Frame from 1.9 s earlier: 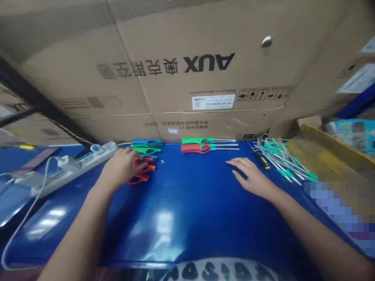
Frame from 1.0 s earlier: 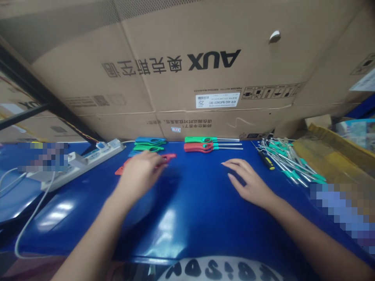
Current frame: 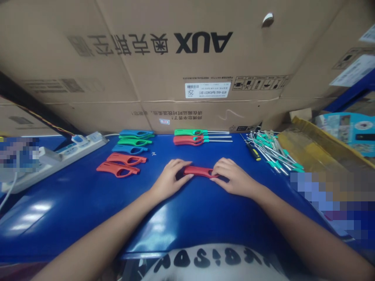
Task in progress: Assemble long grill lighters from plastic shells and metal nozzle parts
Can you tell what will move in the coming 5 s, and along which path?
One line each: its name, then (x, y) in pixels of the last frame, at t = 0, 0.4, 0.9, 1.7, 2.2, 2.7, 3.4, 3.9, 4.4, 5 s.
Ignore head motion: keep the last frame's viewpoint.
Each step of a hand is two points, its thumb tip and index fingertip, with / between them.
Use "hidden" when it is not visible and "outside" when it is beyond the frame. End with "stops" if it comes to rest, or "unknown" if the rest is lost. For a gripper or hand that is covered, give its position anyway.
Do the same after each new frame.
red plastic lighter shell half: (197, 172) (197, 173) (196, 171) (197, 183) (196, 181) (198, 180) (194, 179) stops
red plastic lighter shell half: (197, 169) (199, 171) (211, 167) (199, 169) (197, 168) (193, 165) stops
metal nozzle tube with green tip and wires: hidden hidden hidden hidden hidden hidden (263, 138) (217, 166) (217, 170) (220, 178)
left hand: (193, 176)/(194, 163) (192, 176)/(193, 165) (190, 175)/(192, 163) (189, 182)/(198, 174) (186, 178)/(194, 174) (193, 183)/(198, 173) (190, 184)/(192, 179) (190, 175)/(189, 158) (189, 175)/(194, 165) (191, 176)/(195, 173)
right hand: (212, 179)/(213, 179) (212, 179)/(216, 178) (222, 161)/(226, 166) (212, 176)/(211, 176) (210, 176)/(209, 175) (271, 157)/(271, 151) (261, 142)/(264, 141) (218, 169)/(218, 168) (217, 172)/(208, 168) (216, 181)/(214, 179)

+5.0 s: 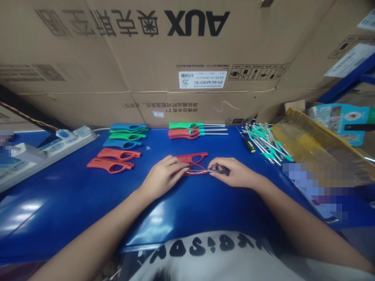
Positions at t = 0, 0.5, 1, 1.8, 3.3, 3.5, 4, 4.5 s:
left hand: (186, 170)/(191, 167) (186, 171)/(191, 169) (186, 171)/(190, 169) (185, 172)/(192, 167) (186, 170)/(189, 169) (187, 169)/(190, 168) (185, 172)/(188, 170) (186, 178)/(190, 169)
right hand: (212, 174)/(209, 172) (211, 172)/(206, 171) (212, 172)/(207, 173) (202, 174)/(201, 172) (204, 174)/(204, 175) (203, 174)/(203, 174) (203, 174)/(202, 175) (202, 177)/(205, 177)

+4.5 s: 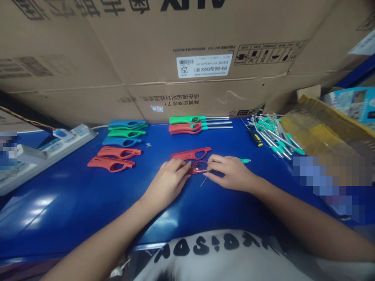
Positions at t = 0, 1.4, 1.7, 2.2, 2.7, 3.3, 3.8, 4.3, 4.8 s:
left hand: (189, 175)/(193, 166) (195, 177)/(199, 168) (194, 177)/(200, 170) (194, 178)/(201, 173) (194, 178)/(202, 173) (193, 178)/(203, 174) (193, 179)/(203, 174) (193, 182)/(202, 172) (187, 181)/(200, 172)
right hand: (206, 174)/(208, 173) (209, 173)/(208, 172) (208, 173)/(209, 172) (211, 167)/(210, 168) (210, 171)/(210, 173) (210, 169)/(211, 172) (214, 173)/(208, 176) (213, 174)/(210, 175) (220, 158)/(215, 154)

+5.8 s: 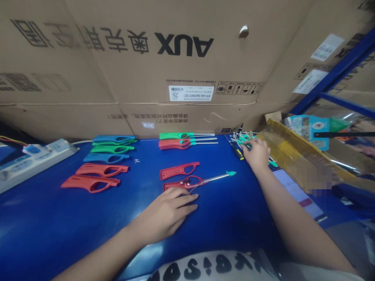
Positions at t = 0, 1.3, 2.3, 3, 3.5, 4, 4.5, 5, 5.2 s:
red plastic lighter shell half: (183, 185) (184, 183) (185, 183) (184, 184) (181, 188) (181, 189) stops
small green plastic trigger: hidden (215, 168) (211, 165) (205, 167) (193, 182) (191, 184) (190, 186) stops
left hand: (188, 213)/(200, 208) (183, 192)/(187, 188) (184, 194)/(191, 190) (183, 190)/(186, 183) (183, 192)/(187, 183) (183, 193)/(187, 185) (183, 196)/(188, 188) (183, 196)/(186, 188) (182, 197)/(186, 181)
right hand: (243, 145)/(243, 145) (218, 165)/(211, 166) (211, 165)/(211, 164) (208, 171)/(210, 171) (198, 183)/(199, 185) (198, 185)/(198, 189) (198, 189)/(195, 190) stops

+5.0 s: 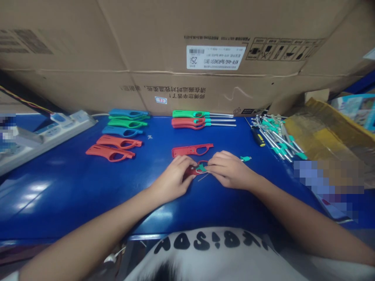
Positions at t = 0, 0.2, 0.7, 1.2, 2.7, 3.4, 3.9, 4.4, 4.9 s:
small green plastic trigger: (202, 167) (201, 168) (201, 171) stops
left hand: (194, 174)/(198, 168) (192, 175)/(198, 161) (200, 171)/(198, 168) (198, 171)/(197, 168) (196, 167)/(196, 164) (197, 168)/(197, 164) (197, 170)/(199, 165) (198, 177)/(203, 166) (199, 175)/(204, 165)

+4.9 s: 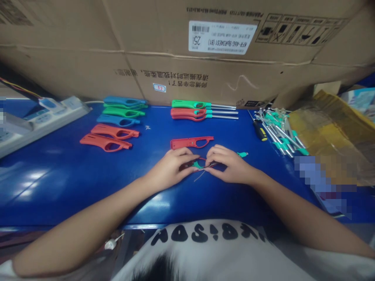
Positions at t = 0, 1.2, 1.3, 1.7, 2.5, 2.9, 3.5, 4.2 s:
small green plastic trigger: (197, 165) (197, 165) (197, 165) (197, 165) (197, 165) (198, 165) (197, 166) (201, 157)

